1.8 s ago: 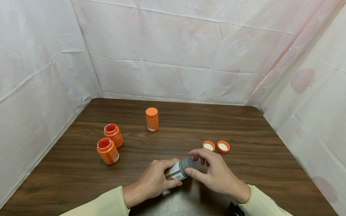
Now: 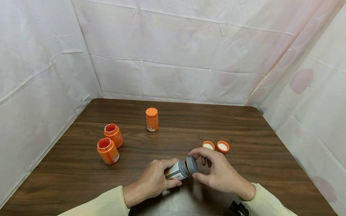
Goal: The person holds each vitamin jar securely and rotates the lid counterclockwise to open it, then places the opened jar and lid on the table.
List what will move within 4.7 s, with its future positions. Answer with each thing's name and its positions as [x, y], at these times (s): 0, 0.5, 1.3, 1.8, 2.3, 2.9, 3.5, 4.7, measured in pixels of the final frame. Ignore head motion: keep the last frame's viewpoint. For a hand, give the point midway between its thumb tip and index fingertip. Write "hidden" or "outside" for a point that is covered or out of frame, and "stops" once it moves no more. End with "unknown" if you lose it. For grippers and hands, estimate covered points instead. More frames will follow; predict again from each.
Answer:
gray vitamin jar: [176, 171] [177, 171] [177, 170] [177, 170] [177, 167] [174, 162] [171, 160] [163, 154]
gray lid with orange inside: [192, 165] [195, 164] [198, 164] [200, 163] [202, 161] [207, 159] [213, 157] [222, 156]
left hand: [182, 178] [182, 178] [181, 177] [182, 176] [181, 172] [178, 166] [174, 163] [165, 156]
right hand: [191, 168] [195, 167] [199, 167] [200, 166] [204, 165] [208, 163] [214, 161] [224, 158]

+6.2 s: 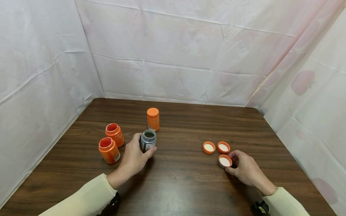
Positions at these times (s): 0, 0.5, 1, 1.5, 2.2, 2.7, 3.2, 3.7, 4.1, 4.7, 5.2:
gray vitamin jar: [148, 142] [142, 138] [139, 135] [135, 134] [134, 134] stops
left hand: [149, 143] [142, 138] [137, 135] [134, 133] [133, 134] [134, 129] [140, 121] [154, 123] [159, 124] [156, 121] [155, 119]
right hand: [228, 166] [227, 164] [218, 164] [207, 168] [204, 170] stops

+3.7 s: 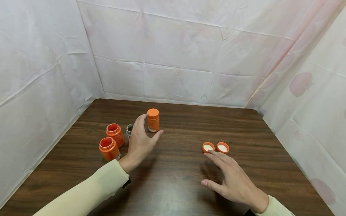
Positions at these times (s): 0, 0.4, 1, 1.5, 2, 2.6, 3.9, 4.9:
orange vitamin jar: [154, 124] [154, 124] [154, 124] [154, 124] [154, 123] [154, 122] [156, 122] [162, 129]
orange jar lid: [153, 113] [153, 113] [153, 113] [153, 113] [153, 113] [153, 113] [157, 113] [164, 120]
left hand: [154, 123] [159, 125] [156, 121] [155, 119] [154, 119] [152, 118] [156, 117] [164, 125]

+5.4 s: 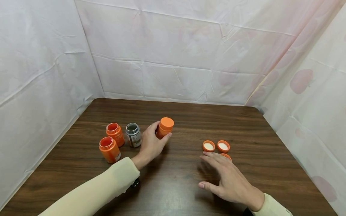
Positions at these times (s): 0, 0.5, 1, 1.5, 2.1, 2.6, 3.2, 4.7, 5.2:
orange vitamin jar: [164, 131] [165, 137] [166, 142] [167, 148] [170, 155] [173, 159] [175, 163] stops
orange jar lid: [167, 123] [168, 129] [171, 135] [173, 142] [178, 150] [181, 155] [184, 159] stops
left hand: [166, 129] [167, 135] [168, 141] [170, 148] [174, 156] [178, 161] [181, 165] stops
right hand: [200, 172] [198, 172] [197, 171] [196, 169] [196, 167] [194, 165] [188, 163] [181, 161] [181, 161]

